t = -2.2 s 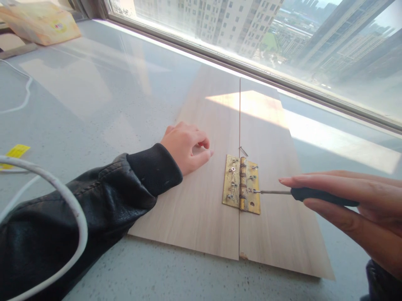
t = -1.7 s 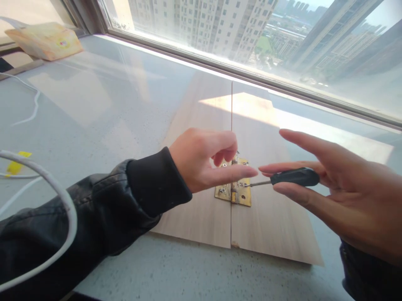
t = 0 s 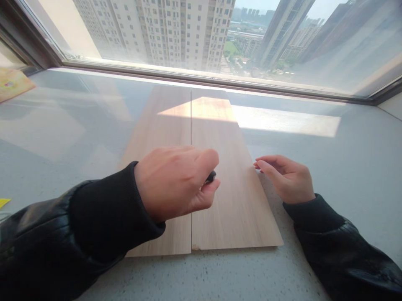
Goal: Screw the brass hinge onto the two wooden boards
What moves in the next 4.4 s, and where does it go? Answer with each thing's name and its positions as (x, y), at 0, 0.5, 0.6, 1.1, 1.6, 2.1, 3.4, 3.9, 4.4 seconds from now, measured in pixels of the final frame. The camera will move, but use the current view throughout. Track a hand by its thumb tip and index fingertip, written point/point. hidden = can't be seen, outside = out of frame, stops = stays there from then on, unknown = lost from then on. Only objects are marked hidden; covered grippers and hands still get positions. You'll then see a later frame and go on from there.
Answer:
left hand: (211, 173)/(201, 172) (227, 170)/(195, 171) (225, 173)/(197, 171) (229, 181)/(208, 175) (163, 138)/(159, 154) (156, 133)/(157, 152) (159, 139)/(147, 153) (161, 142)/(153, 153) (163, 144)/(153, 155)
right hand: (260, 162)/(257, 162) (260, 163)/(258, 163) (260, 163)/(258, 164) (244, 178)/(228, 161) (219, 179)/(221, 178) (208, 190)/(227, 184) unknown

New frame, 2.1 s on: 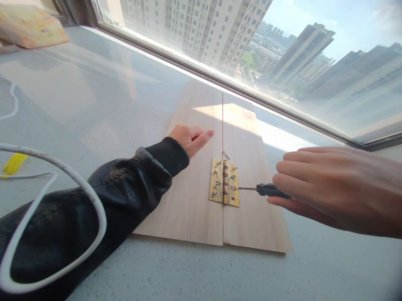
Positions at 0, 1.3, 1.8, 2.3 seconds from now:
black-handled screwdriver: (266, 190) hidden (262, 185) (257, 187)
left hand: (214, 132)/(200, 148) (210, 137)/(195, 147) (209, 140)/(198, 148) (210, 143)/(197, 149)

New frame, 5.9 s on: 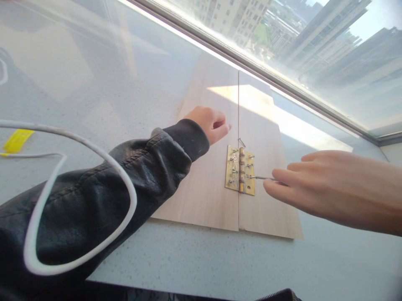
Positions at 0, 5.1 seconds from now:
right hand: (291, 182)/(291, 196) (279, 192)/(301, 200)

